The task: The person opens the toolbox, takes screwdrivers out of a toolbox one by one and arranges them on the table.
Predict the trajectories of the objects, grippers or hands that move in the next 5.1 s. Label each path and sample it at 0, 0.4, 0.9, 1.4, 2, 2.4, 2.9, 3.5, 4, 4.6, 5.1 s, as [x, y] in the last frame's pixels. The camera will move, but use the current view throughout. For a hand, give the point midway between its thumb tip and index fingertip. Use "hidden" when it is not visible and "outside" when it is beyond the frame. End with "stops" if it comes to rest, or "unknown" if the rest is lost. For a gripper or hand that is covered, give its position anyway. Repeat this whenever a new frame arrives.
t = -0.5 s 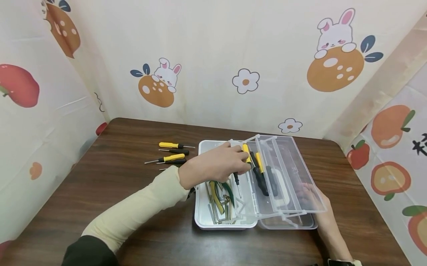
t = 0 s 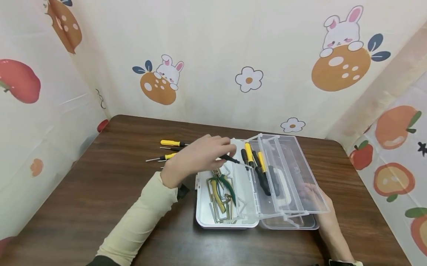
small black screwdriver: [232, 160] [201, 138] [187, 139] [178, 148] hidden hidden hidden [170, 154] stops
yellow-handled screwdriver: [250, 157] [250, 157] [250, 157] [250, 157] [250, 157] [250, 157] [250, 157] [250, 157] [246, 163] [246, 164] [244, 159]
small black screwdriver: [244, 157] [244, 157] [244, 157] [244, 157] [244, 157] [244, 157] [244, 157] [244, 157] [245, 168] [242, 165] [242, 165]
left hand: [228, 161] [202, 141] [180, 143] [170, 150] [170, 153] [195, 144] [232, 147] [253, 152] [246, 161] [245, 163] [244, 157]

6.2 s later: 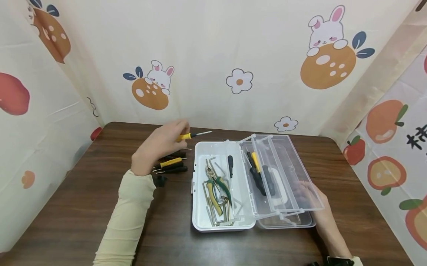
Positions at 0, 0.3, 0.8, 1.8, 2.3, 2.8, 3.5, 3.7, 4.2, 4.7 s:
yellow-handled screwdriver: [188, 136] [175, 139] [170, 150] [167, 152] stops
small black screwdriver: [230, 163] [230, 163] [230, 163] [230, 163] [230, 163] [232, 172] [232, 178] [234, 180] [233, 175] [229, 172]
left hand: [185, 140] [173, 143] [167, 151] [192, 147] [226, 160] [231, 171] stops

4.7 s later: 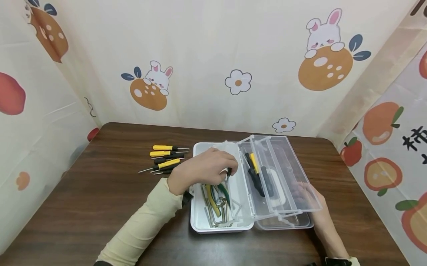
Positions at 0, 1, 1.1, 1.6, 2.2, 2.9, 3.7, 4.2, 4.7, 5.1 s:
small black screwdriver: [228, 172] [230, 174] [231, 175] [230, 176] [230, 174] [226, 168] [189, 146] [179, 149] [179, 152] [179, 154]
left hand: [228, 175] [227, 171] [227, 172] [231, 175] [226, 173] [221, 167] [187, 150] [173, 153] [171, 156] [172, 158]

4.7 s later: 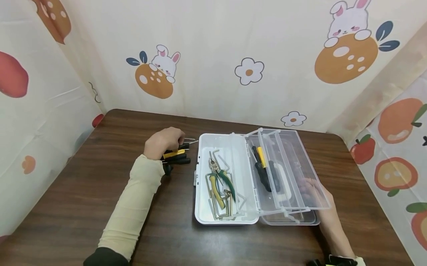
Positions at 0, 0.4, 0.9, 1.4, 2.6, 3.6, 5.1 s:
large black screwdriver: [265, 180] [265, 180] [265, 180] [265, 180] [265, 181] [259, 192] [194, 128]
left hand: [176, 147] [178, 150] [179, 147] [194, 139] [261, 175] [262, 193] [200, 132]

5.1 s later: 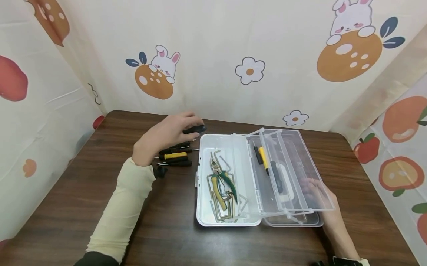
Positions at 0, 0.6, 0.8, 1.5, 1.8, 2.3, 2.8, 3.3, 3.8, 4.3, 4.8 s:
white toolbox with clear lid: [260, 180] [260, 180] [260, 180] [260, 180] [260, 180] [259, 181] [260, 181] [259, 180] [257, 175] [257, 167] [267, 172]
large black screwdriver: [195, 129] [186, 141] [187, 146] [179, 148] stops
left hand: [201, 133] [188, 144] [187, 147] [207, 124] [215, 134] [214, 142] [216, 143] [216, 142] [210, 141] [210, 141] [215, 142]
right hand: [307, 184] [307, 184] [307, 185] [307, 185] [307, 185] [305, 186] [314, 188] [317, 168] [307, 149] [310, 131] [326, 146]

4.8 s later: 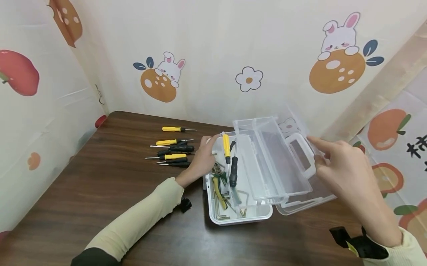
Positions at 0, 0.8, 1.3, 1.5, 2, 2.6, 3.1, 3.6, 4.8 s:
yellow-handled screwdriver: [227, 146] [227, 146] [227, 146] [227, 146] [227, 146] [245, 153] [246, 149] [244, 142] [181, 125]
left hand: [215, 144] [214, 143] [213, 141] [214, 140] [235, 131] [245, 151] [245, 145] [240, 140] [175, 129]
right hand: [317, 148] [311, 177] [303, 182] stops

